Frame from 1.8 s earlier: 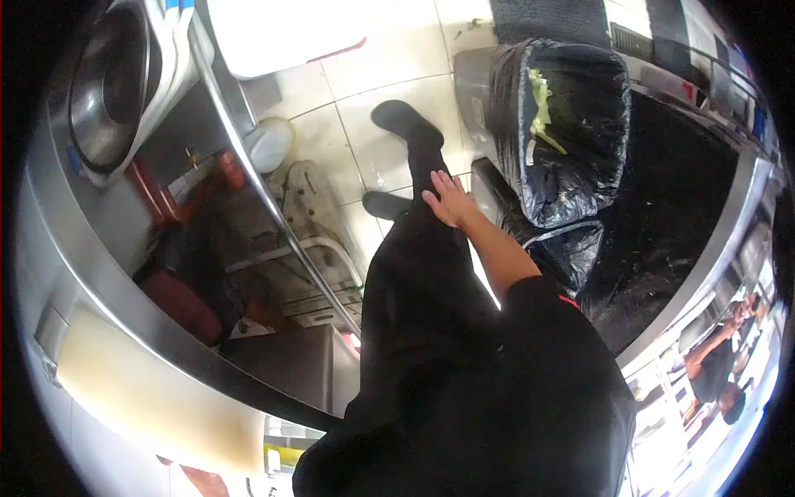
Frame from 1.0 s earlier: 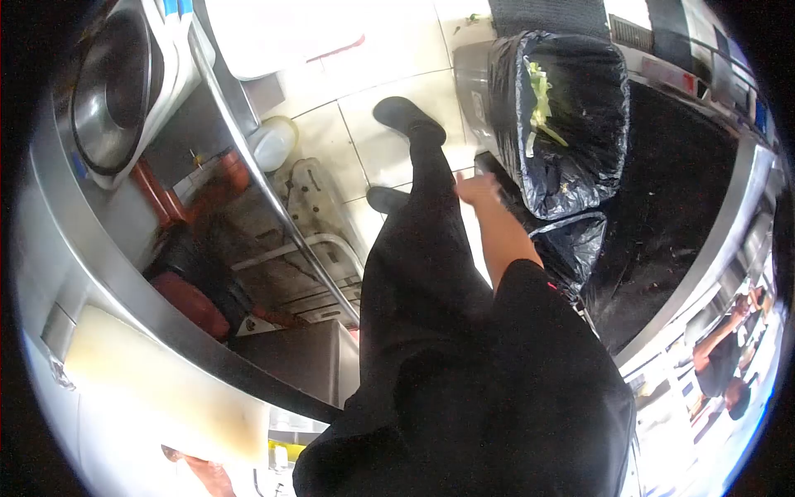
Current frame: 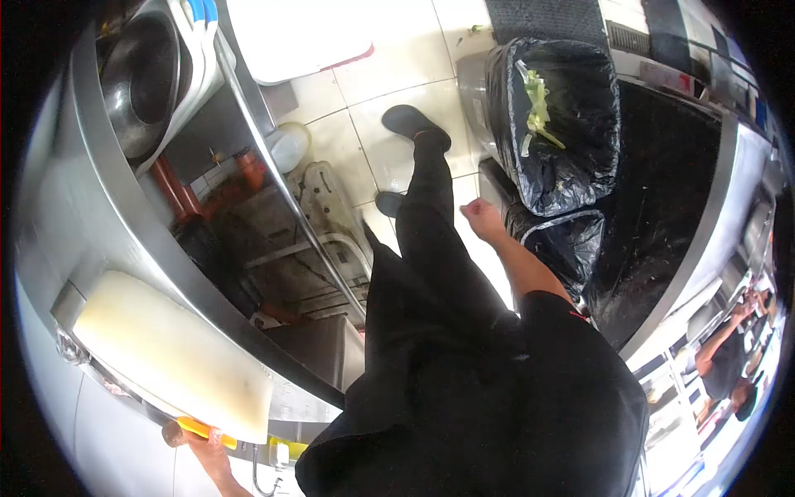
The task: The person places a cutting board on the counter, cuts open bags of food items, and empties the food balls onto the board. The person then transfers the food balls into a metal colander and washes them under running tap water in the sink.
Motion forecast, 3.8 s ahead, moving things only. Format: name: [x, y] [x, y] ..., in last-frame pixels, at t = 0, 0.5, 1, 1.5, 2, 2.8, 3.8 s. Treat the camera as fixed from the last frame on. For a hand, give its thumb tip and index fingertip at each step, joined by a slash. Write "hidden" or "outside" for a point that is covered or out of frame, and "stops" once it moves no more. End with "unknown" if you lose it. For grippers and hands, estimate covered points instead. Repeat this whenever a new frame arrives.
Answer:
yellow-handled knife: [161, 413] [160, 410] [154, 396] [152, 395] [151, 395] [154, 422] [149, 398]
left hand: [214, 428]/[190, 413] [215, 425]/[191, 416] [212, 428]/[193, 414] [214, 428]/[196, 417] [212, 429]/[193, 415] [220, 438]/[201, 422] [172, 427]/[191, 417]
right hand: [459, 208]/[468, 209] [434, 171]/[470, 183] [482, 208]/[481, 205] [437, 245]/[423, 210] [527, 231]/[516, 222] unknown

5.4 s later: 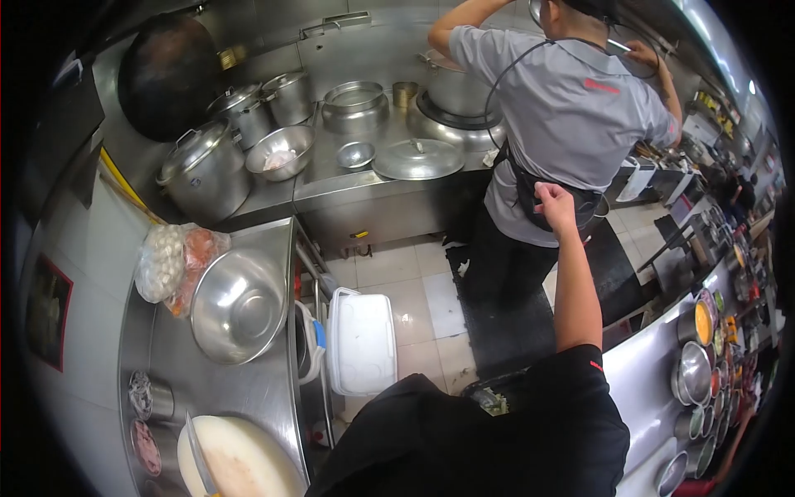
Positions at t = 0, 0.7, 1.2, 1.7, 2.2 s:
right hand: [535, 184]/[535, 189] [544, 149]/[569, 150] [509, 250]/[510, 258] unknown

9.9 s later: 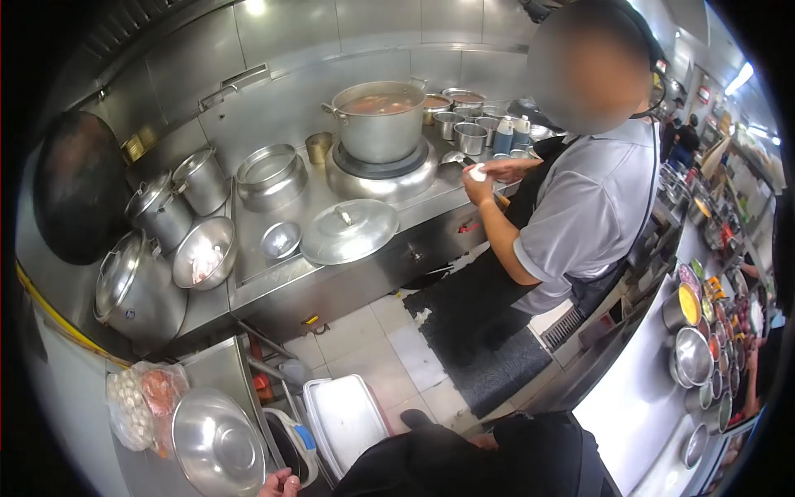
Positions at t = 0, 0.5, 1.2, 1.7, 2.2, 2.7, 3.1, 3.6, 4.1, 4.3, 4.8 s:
large clear plastic bag of food items: [129, 409] [129, 409] [129, 409] [129, 409] [129, 409] [129, 409] [129, 409] [129, 409] [130, 415] [134, 393] [130, 396]
left hand: [293, 479]/[287, 471] [295, 451]/[287, 445] outside unknown
right hand: [452, 430]/[459, 436] [438, 398]/[445, 403] [392, 402]/[401, 402] outside outside outside unknown

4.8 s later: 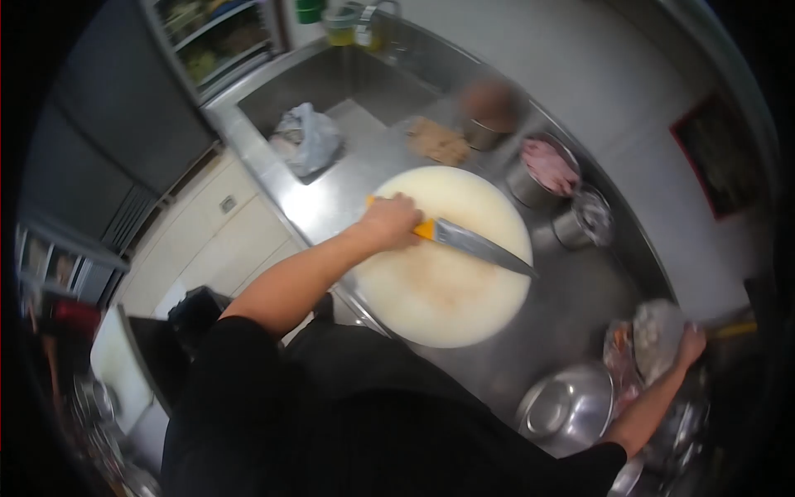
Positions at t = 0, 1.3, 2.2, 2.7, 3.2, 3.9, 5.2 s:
yellow-handled knife: [456, 237] [550, 322] [443, 193] [452, 213] [448, 221] [451, 219] [370, 202]
large clear plastic bag of food items: [657, 338] [551, 280] [549, 293] [549, 293] [549, 293] [552, 295] [564, 309]
small clear bag of food balls: hidden hidden hidden hidden [537, 330] [537, 309] [458, 267]
knotted scrap of clear plastic: hidden [596, 288] [475, 488] [271, 444] hidden hidden hidden
left hand: [413, 241]/[409, 225] [547, 315]/[534, 333] [417, 212]/[433, 195] [410, 227]/[435, 213] [406, 233]/[424, 216] [410, 233]/[427, 209] [323, 221]/[334, 201]
right hand: [689, 322]/[695, 327] [597, 289]/[599, 288] outside [276, 438]/[283, 453] [525, 369]/[543, 367] [545, 306]/[575, 303] [506, 257]/[506, 264]

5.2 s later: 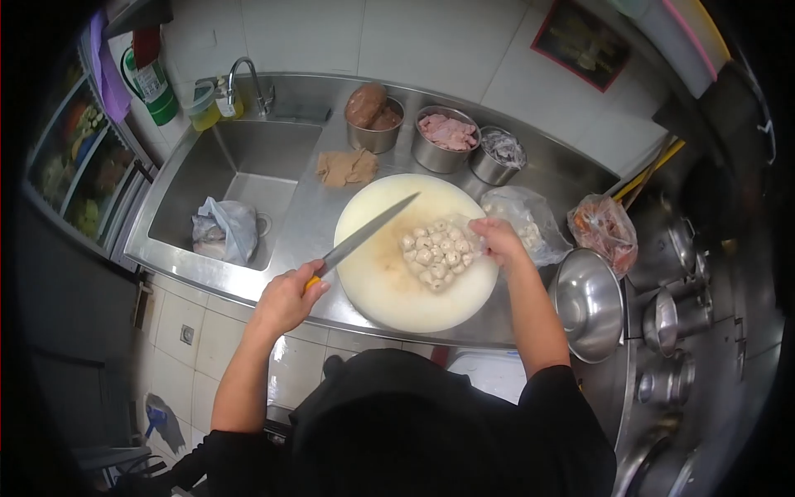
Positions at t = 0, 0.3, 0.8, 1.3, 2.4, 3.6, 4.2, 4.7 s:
yellow-handled knife: [348, 246] [338, 268] [369, 252] [372, 226] [402, 203] stops
small clear bag of food balls: [439, 252] [444, 241] [434, 251] [433, 249] [462, 245] [448, 242] [446, 242] [442, 241]
left hand: [324, 285]/[320, 263] [315, 299]/[312, 270] [357, 281]/[355, 256] [355, 253]/[355, 234] [467, 263]/[475, 244] [452, 227]/[450, 226] [456, 237]/[450, 231] [452, 242]/[449, 230]
right hand: [469, 221]/[471, 226] [465, 201]/[469, 205] [445, 210]/[452, 210] [461, 218]/[467, 217] [451, 274]/[465, 258] [443, 287]/[472, 252] [436, 290]/[468, 251] [435, 288]/[465, 251]

